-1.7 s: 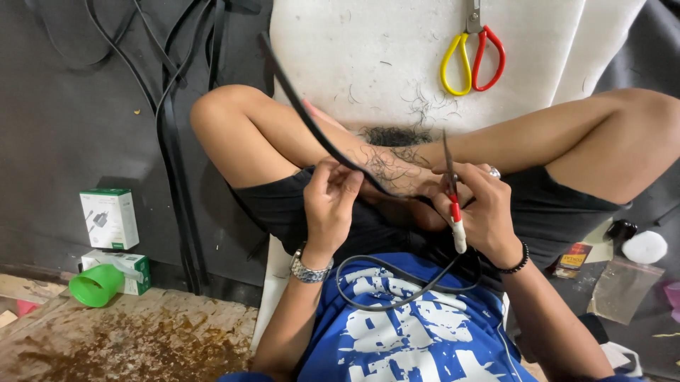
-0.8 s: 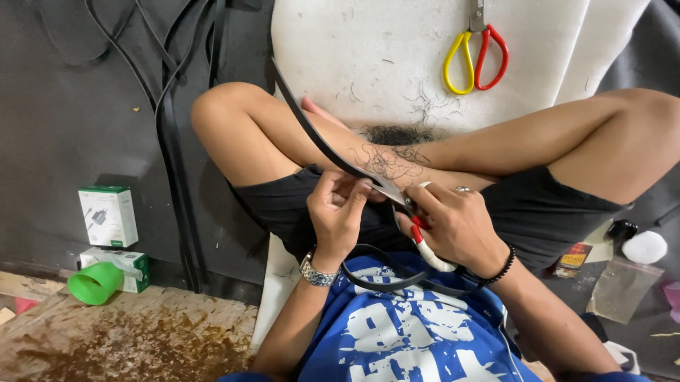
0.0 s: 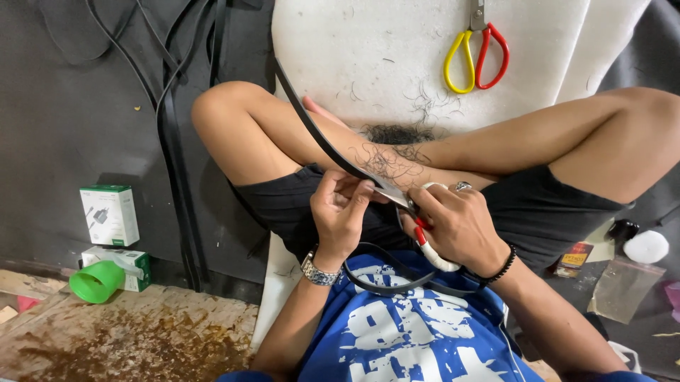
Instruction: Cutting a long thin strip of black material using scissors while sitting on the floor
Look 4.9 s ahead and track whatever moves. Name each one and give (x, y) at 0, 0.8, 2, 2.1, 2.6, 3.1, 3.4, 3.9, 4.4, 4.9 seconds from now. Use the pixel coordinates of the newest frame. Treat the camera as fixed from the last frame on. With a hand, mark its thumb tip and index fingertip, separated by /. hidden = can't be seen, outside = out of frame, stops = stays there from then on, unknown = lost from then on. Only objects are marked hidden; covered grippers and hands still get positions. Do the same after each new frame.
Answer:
scissors with red and white wrapped handles: (413, 212) (415, 212) (429, 213) (432, 210) (430, 212) (416, 214) (415, 213) (417, 213) (434, 213) (433, 209)
left hand: (370, 182)/(366, 175) (372, 185)/(369, 179) (383, 190)/(381, 184) (389, 193)/(385, 184) (354, 177)/(352, 168) (361, 181)/(360, 175) (366, 183)/(365, 177) (381, 193)/(377, 186) (384, 195)/(382, 188) (356, 181)/(358, 175)
right hand: (403, 212)/(411, 199) (409, 210)/(417, 204) (408, 208)/(423, 205) (411, 211)/(425, 217) (411, 208)/(417, 190) (408, 214)/(417, 204) (407, 214)/(412, 200) (409, 216)/(415, 206) (414, 207)/(417, 204) (410, 210)/(423, 210)

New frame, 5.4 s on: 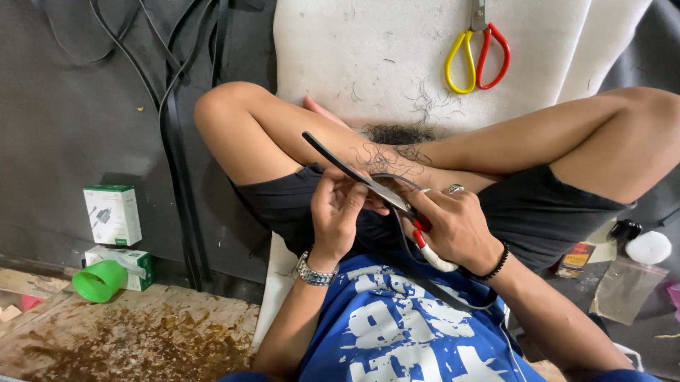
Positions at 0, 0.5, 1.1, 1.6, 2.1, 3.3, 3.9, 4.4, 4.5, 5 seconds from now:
long thin black strip: (401, 225) (402, 227) (403, 229) (405, 238) (400, 235) (400, 235) (401, 243) (387, 238) (385, 239) (391, 239)
scissors with red and white wrapped handles: (413, 215) (413, 214) (415, 214) (421, 216) (417, 216) (415, 213) (419, 216) (439, 203) (446, 201) (417, 215)
left hand: (362, 184)/(363, 177) (374, 190)/(376, 184) (386, 197)/(383, 193) (391, 198)/(390, 194) (350, 176)/(356, 172) (382, 194)/(382, 192) (389, 195)/(391, 191) (365, 177)/(366, 170) (360, 176)/(362, 169) (367, 176)/(369, 170)
right hand: (404, 216)/(405, 201) (405, 215)/(404, 199) (405, 213)/(407, 199) (399, 215)/(406, 213) (403, 214)/(410, 198) (405, 213)/(411, 204) (398, 214)/(405, 213) (415, 198)/(418, 200) (420, 194)/(422, 184) (409, 215)/(411, 202)

